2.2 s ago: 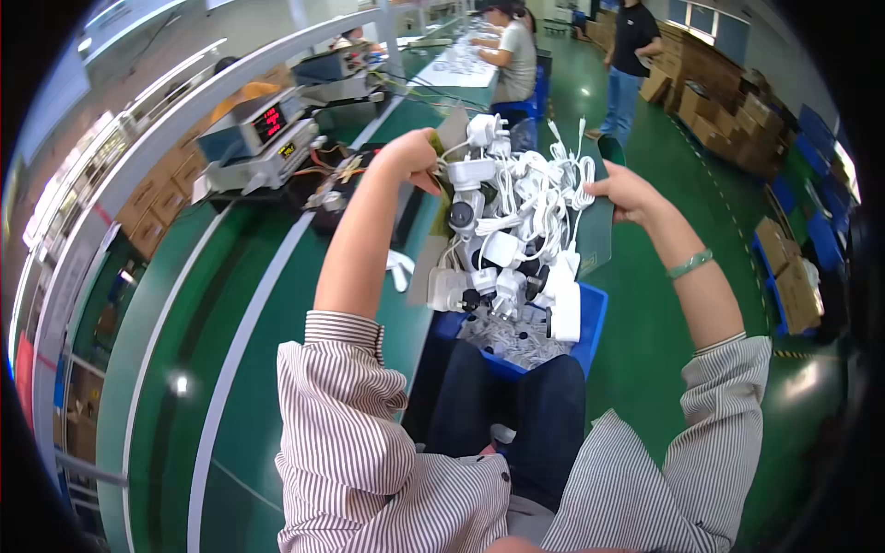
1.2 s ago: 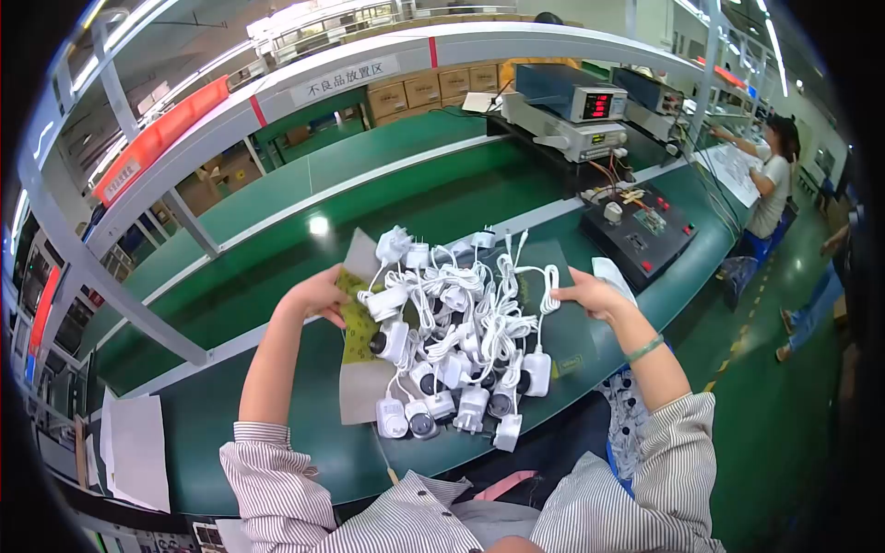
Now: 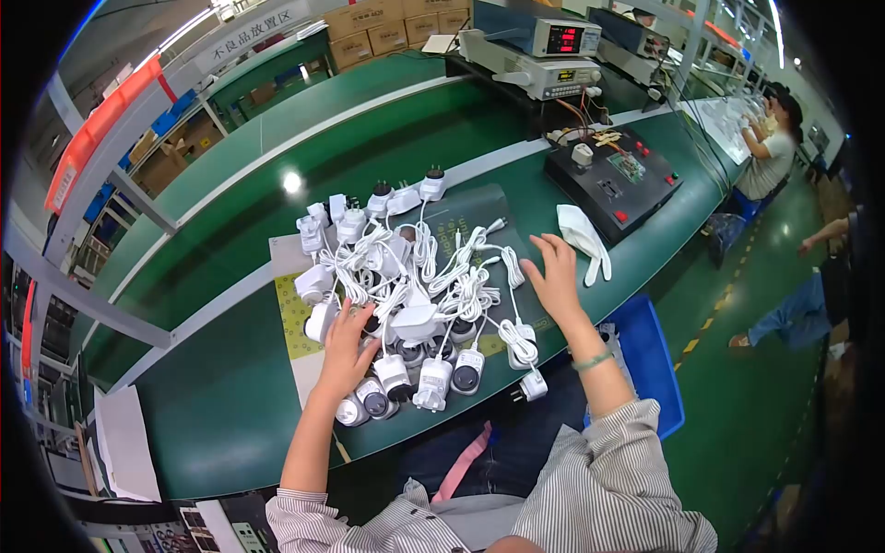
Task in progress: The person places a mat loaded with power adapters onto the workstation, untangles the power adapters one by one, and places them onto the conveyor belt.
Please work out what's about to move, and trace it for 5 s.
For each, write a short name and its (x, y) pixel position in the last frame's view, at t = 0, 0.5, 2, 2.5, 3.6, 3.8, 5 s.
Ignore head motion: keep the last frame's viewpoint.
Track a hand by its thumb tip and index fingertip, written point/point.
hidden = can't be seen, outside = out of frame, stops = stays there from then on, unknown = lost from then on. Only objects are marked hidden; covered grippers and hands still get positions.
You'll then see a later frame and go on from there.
white power adapter with black cap: (321, 321) (339, 329) (204, 278) (249, 308) (255, 326) (226, 276) (229, 208)
white power adapter with black cap: (532, 386) (532, 386) (515, 376) (518, 231) (479, 101) stops
left hand: (377, 344)/(371, 308) (364, 340)/(355, 312) (215, 297)/(203, 278) (257, 323)/(241, 321) (261, 336)/(248, 337) (227, 285)/(211, 283) (310, 321)/(305, 299)
right hand: (525, 266)/(535, 239) (505, 342)/(498, 325) (510, 399)/(492, 366) (484, 231)/(493, 209) (519, 258)/(520, 245) (516, 258)/(516, 250) (500, 279)/(504, 254)

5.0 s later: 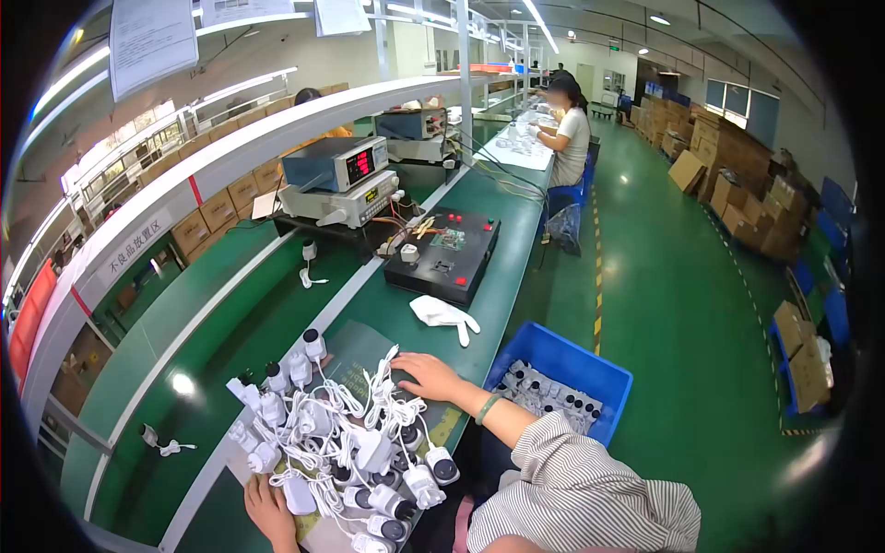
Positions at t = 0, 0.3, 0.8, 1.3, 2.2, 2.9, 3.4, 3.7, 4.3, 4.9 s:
white power adapter with black cap: (314, 344) (314, 344) (314, 344) (314, 344) (314, 344) (314, 344) (314, 344) (314, 344) (317, 301) (286, 514)
left hand: (277, 494)/(262, 478) (278, 495)/(262, 480) (278, 490)/(260, 476) (277, 492)/(259, 476) (274, 493)/(260, 477) (276, 496)/(261, 479) (279, 494)/(265, 482) (280, 493)/(264, 480) (279, 493)/(264, 481) (334, 519)/(261, 489)
right hand: (401, 385)/(393, 366) (404, 380)/(399, 372) (598, 459)/(596, 456) (580, 498)/(578, 497) (578, 502)/(578, 503) (587, 506)/(587, 506) (487, 363)/(480, 352) (335, 338)/(333, 326) (319, 326)/(322, 277) (337, 522)/(300, 509)

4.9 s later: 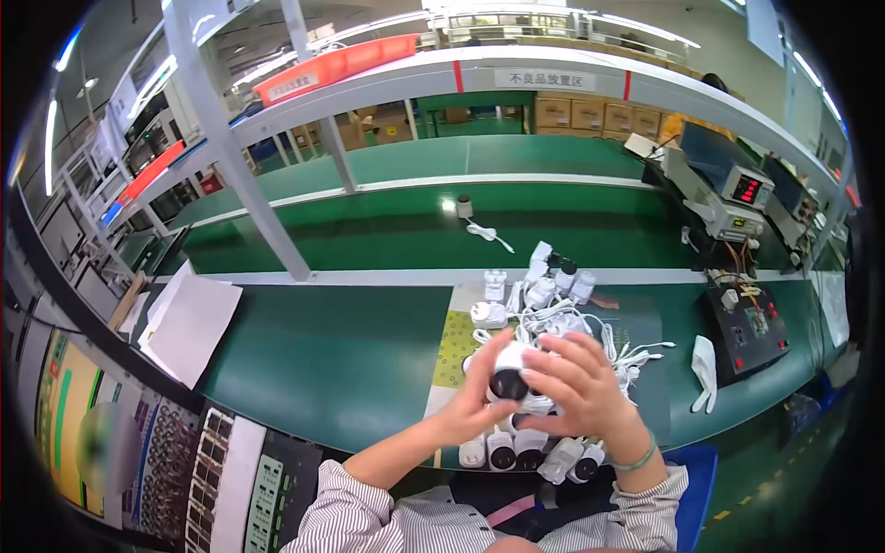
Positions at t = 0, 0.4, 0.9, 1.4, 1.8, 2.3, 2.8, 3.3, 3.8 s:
white power adapter with black cap: (513, 371) (377, 298) (413, 283) (412, 189) stops
white power adapter with bundled cord: (488, 314) (488, 314) (488, 314) (488, 314) (490, 316) (483, 305) (427, 286) (409, 287) (420, 289)
left hand: (516, 409)/(500, 332) (394, 316)/(362, 280) (423, 297)/(403, 283) (498, 315)/(502, 292) (499, 321)/(493, 289) (487, 319)/(479, 291) (411, 296)/(423, 273) (422, 296)/(400, 285) (429, 302)/(410, 289)
right hand: (522, 414)/(523, 379) (637, 339)/(639, 323) (652, 346)/(655, 335) (655, 348)/(655, 337) (663, 349)/(664, 342) (671, 344)/(674, 338) (669, 345)/(670, 342) (671, 348)/(671, 344) (676, 348)/(672, 346)

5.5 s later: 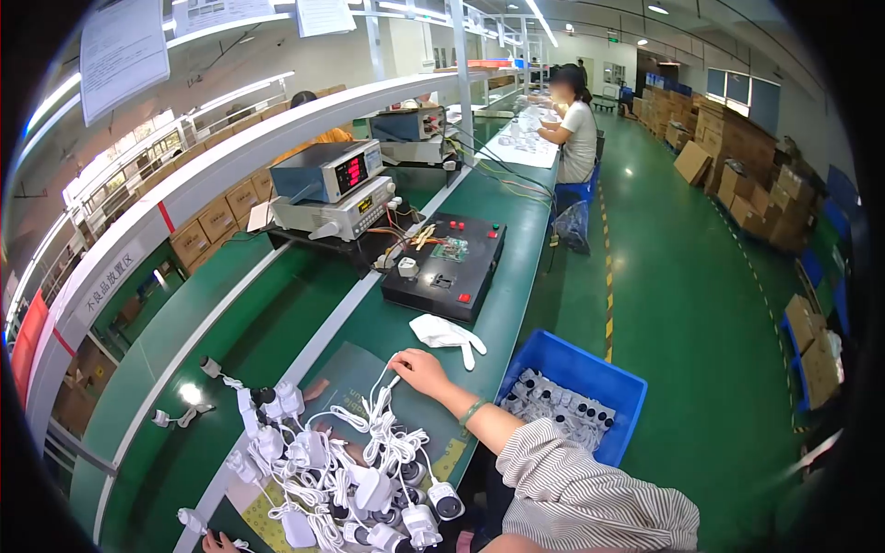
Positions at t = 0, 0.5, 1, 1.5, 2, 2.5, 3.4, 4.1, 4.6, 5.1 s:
white power adapter with bundled cord: (192, 520) (190, 513) (218, 540) (164, 493) (133, 465) stops
white three-pin power adapter: (242, 466) (242, 466) (242, 466) (242, 466) (245, 463) (235, 463) (210, 480) (205, 497) (201, 500) (194, 516)
left hand: (220, 533)/(207, 526) (206, 518)/(199, 515) (225, 547)/(214, 542) (210, 520)/(187, 493) (265, 475)/(228, 455) (245, 474)/(224, 470) (220, 505)/(216, 511) (218, 517)/(211, 517) stops

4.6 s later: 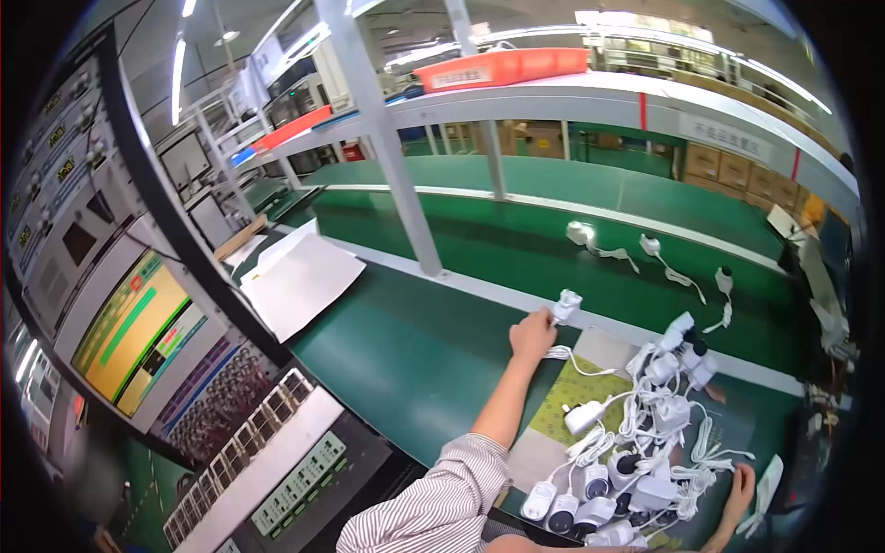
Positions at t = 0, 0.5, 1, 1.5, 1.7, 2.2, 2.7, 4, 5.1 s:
white three-pin power adapter: (566, 307) (545, 303) (557, 307) (557, 306) (557, 305) (557, 304) (557, 304) (562, 215) (562, 215)
white power adapter with black cap: (584, 416) (584, 416) (584, 416) (584, 416) (584, 416) (584, 416) (584, 416) (584, 416) (554, 341)
left hand: (549, 326)/(546, 319) (553, 326)/(551, 325) (557, 331)/(555, 329) (557, 330)/(555, 328) (557, 330)/(556, 327) (557, 329)/(556, 328) (557, 329)/(556, 327) (584, 321)/(589, 300) (567, 355)/(562, 315)

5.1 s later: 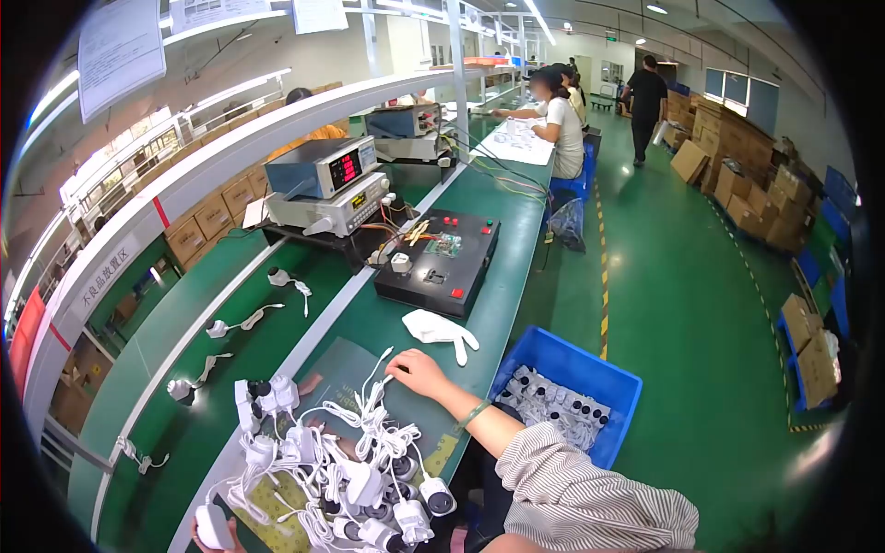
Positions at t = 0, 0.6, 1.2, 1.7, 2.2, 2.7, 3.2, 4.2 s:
white power adapter with black cap: (213, 527) (199, 550) (253, 532) outside (239, 544) outside outside (153, 459)
left hand: (226, 522)/(193, 509) (231, 549)/(188, 533) (265, 549)/(215, 529) outside (251, 542)/(223, 538) outside outside (310, 513)/(280, 486)

